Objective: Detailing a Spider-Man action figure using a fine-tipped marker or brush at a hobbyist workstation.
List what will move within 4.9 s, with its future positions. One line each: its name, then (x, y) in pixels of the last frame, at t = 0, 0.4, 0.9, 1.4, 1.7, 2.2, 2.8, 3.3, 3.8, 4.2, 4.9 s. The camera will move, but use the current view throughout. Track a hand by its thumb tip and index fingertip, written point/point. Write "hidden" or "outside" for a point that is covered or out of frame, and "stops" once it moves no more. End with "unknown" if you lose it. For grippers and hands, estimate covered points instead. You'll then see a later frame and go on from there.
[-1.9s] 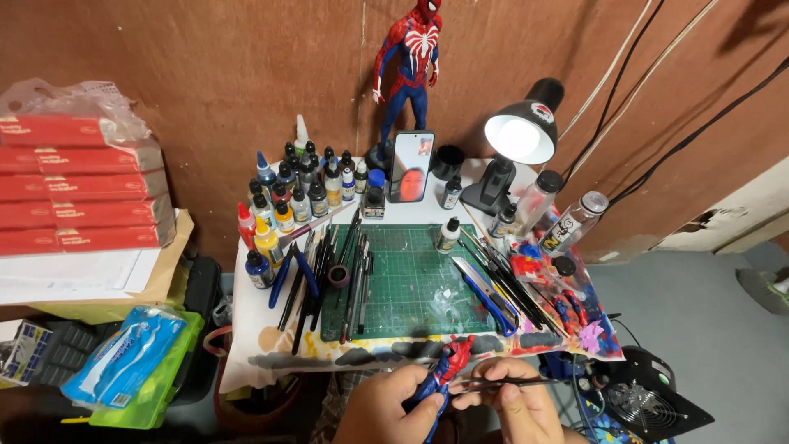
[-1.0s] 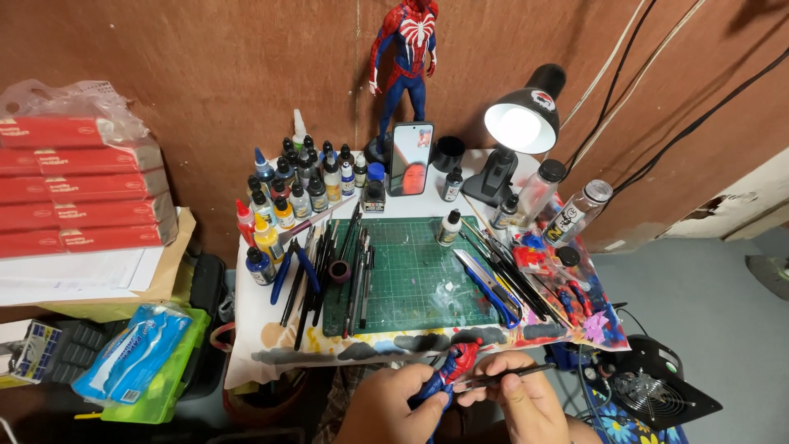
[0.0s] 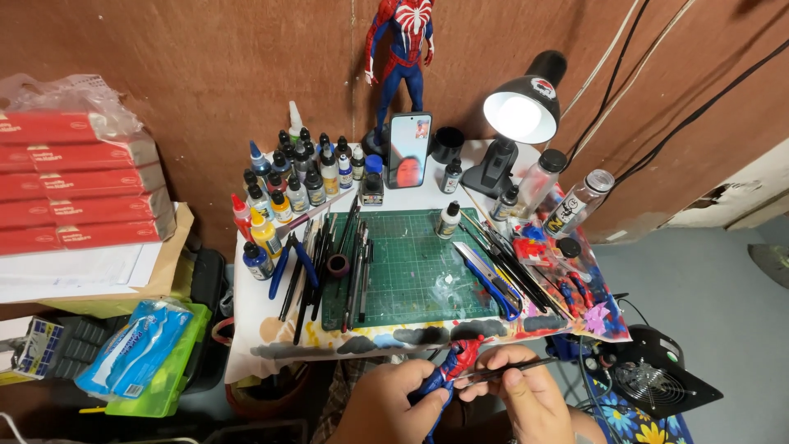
small Spider-Man action figure: (449, 371) (449, 373) (447, 371) (447, 369) (448, 370) (449, 373) (455, 373) (462, 379) stops
thin black fine-tipped tool: (503, 370) (504, 370) (511, 367) (511, 368) (510, 368) (510, 371) (534, 374) (508, 407) (511, 416) stops
left hand: (441, 394)/(425, 405) (443, 397)/(437, 394) (441, 394)/(424, 406) (442, 393)/(444, 406) (443, 392)/(448, 402) (442, 394)/(443, 403) (450, 397)/(462, 402) (459, 398)/(474, 380) (456, 404)/(458, 380) stops
right hand: (511, 371)/(491, 364) (511, 371)/(491, 365) (523, 370)/(500, 364) (521, 372)/(498, 363) (518, 372)/(497, 364) (515, 373)/(494, 366) (551, 364)/(519, 367) (474, 391)/(478, 390) (474, 393)/(476, 394) (478, 395)/(474, 396) (482, 392)/(482, 395)

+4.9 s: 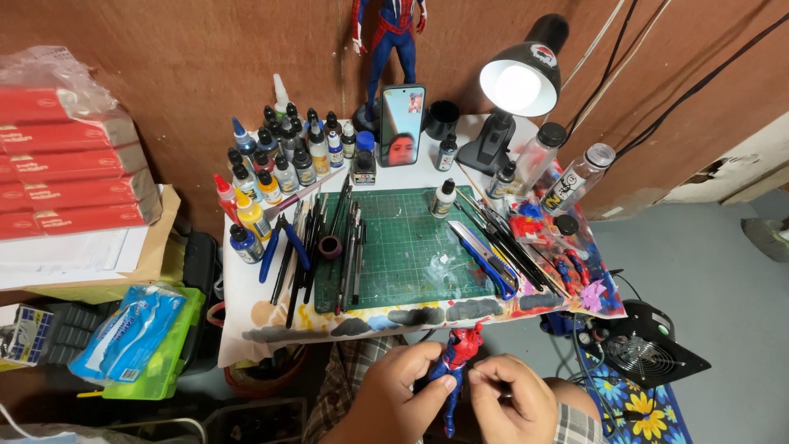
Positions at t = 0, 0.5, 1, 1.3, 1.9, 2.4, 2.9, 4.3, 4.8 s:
thin black fine-tipped tool: (505, 395) (494, 391) (486, 393) (496, 390) (492, 394) (496, 396) (495, 400) (627, 316) (596, 360)
left hand: (448, 383)/(448, 361) (447, 383)/(450, 359) (446, 383)/(448, 356) (449, 382)/(450, 361) (448, 377)/(453, 357) (453, 375)/(458, 360) (453, 371)/(453, 347) (446, 367)/(455, 360) (453, 371)/(463, 368)
right hand: (474, 373)/(474, 376) (472, 368)/(470, 375) (477, 367)/(474, 375) (477, 369)/(474, 372) (479, 364)/(472, 369) (482, 369)/(478, 382) (482, 375)/(476, 385) (611, 307)/(604, 322) (582, 350)/(571, 348)

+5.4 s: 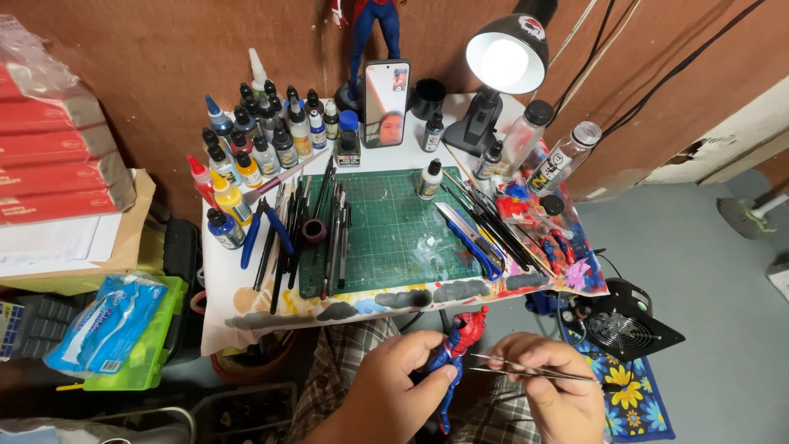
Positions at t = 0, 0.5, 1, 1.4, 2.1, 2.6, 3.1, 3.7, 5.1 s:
small Spider-Man action figure: (451, 353) (452, 354) (453, 356) (449, 349) (452, 344) (451, 346) (449, 347) (452, 323) (473, 340)
thin black fine-tipped tool: (533, 371) (524, 364) (521, 361) (539, 357) (490, 361) (491, 361) (520, 357) hidden (554, 359)
left hand: (449, 371)/(448, 350) (450, 374)/(451, 360) (449, 377)/(450, 353) (447, 366)/(446, 344) (445, 356)/(444, 336) (443, 362)/(445, 344) (446, 364)/(452, 366) (454, 337)/(460, 327) (476, 353)/(479, 349)
right hand: (535, 377)/(522, 360) (522, 369)/(514, 357) (519, 366)/(511, 357) (513, 357)/(506, 352) (462, 355)/(462, 356) (466, 352)/(466, 366) (492, 353)/(494, 361) (600, 284)/(601, 287) (531, 352)/(531, 362)

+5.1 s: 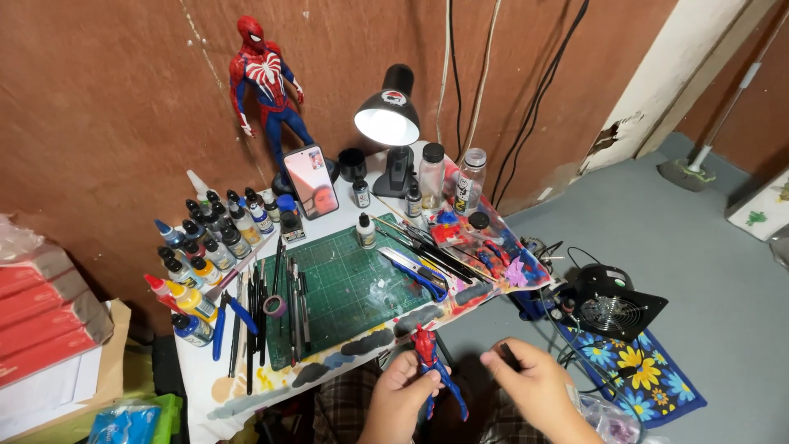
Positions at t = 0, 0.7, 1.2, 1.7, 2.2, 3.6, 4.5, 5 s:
small Spider-Man action figure: (430, 363) (437, 371) (447, 391) (450, 430) (422, 391) (437, 402) (441, 405) (438, 399)
thin black fine-tipped tool: (508, 356) (476, 379) (497, 383) (525, 388) (562, 396) (491, 392) (485, 387) (488, 384)
left hand: (436, 373)/(438, 369) (456, 391)/(451, 382) (421, 383)/(427, 367) outside (417, 402)/(442, 396) (442, 414)/(453, 408) (446, 417)/(457, 406) (442, 412)/(451, 407)
right hand: (487, 357)/(491, 366) (446, 389)/(462, 394) (465, 402)/(467, 396) (469, 421)/(472, 399) (607, 365)/(556, 375) (482, 396)/(476, 390) (479, 387)/(474, 394) (490, 377)/(482, 390)

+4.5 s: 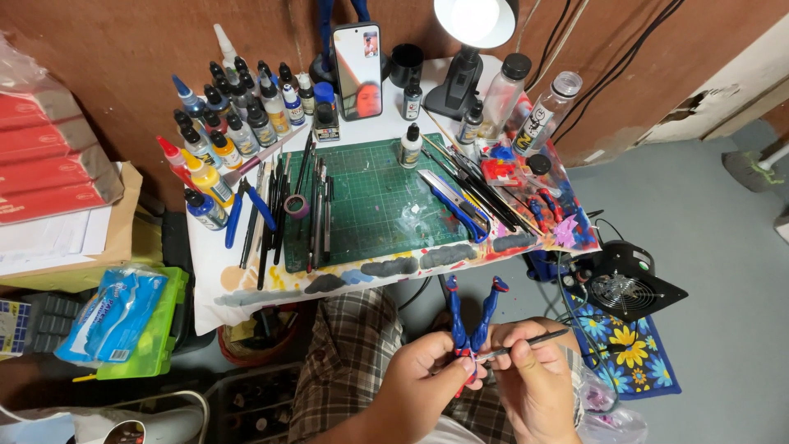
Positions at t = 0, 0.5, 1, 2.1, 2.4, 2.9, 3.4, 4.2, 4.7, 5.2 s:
small Spider-Man action figure: (466, 349) (465, 343) (461, 330) (457, 336) (455, 335) (462, 339) (459, 331) hidden hidden hidden
thin black fine-tipped tool: (524, 344) (528, 342) (501, 354) (530, 340) (518, 338) (516, 335) (509, 331) (613, 253) stops
left hand: (470, 363)/(482, 354) (467, 357)/(478, 354) (457, 345)/(466, 330) (455, 345)/(467, 347) (456, 344)/(467, 355) (463, 351)/(475, 349) (453, 345)/(458, 341) unknown
right hand: (519, 343)/(508, 349) (534, 337)/(518, 346) (471, 348)/(473, 331) (555, 335)/(516, 333) (533, 338)/(507, 331) (524, 330)/(502, 333) (524, 320)/(503, 325) (612, 239)/(594, 236) (628, 243)/(607, 253) (622, 245)/(598, 250)

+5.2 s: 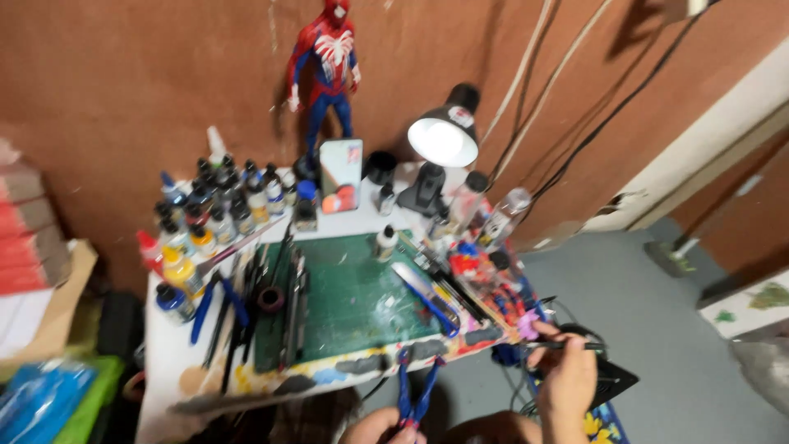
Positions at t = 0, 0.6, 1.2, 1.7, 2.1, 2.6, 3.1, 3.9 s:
small Spider-Man action figure: hidden (410, 418) outside outside (436, 440) (430, 414) (422, 398) (411, 385)
thin black fine-tipped tool: (565, 345) (514, 417) outside outside outside (464, 443) (454, 431) (449, 413)
right hand: (577, 338)/(556, 342) (498, 405)/(493, 414) outside/(492, 432) outside outside (431, 430)/(426, 440) (424, 418)/(428, 432) (413, 403)/(413, 415)

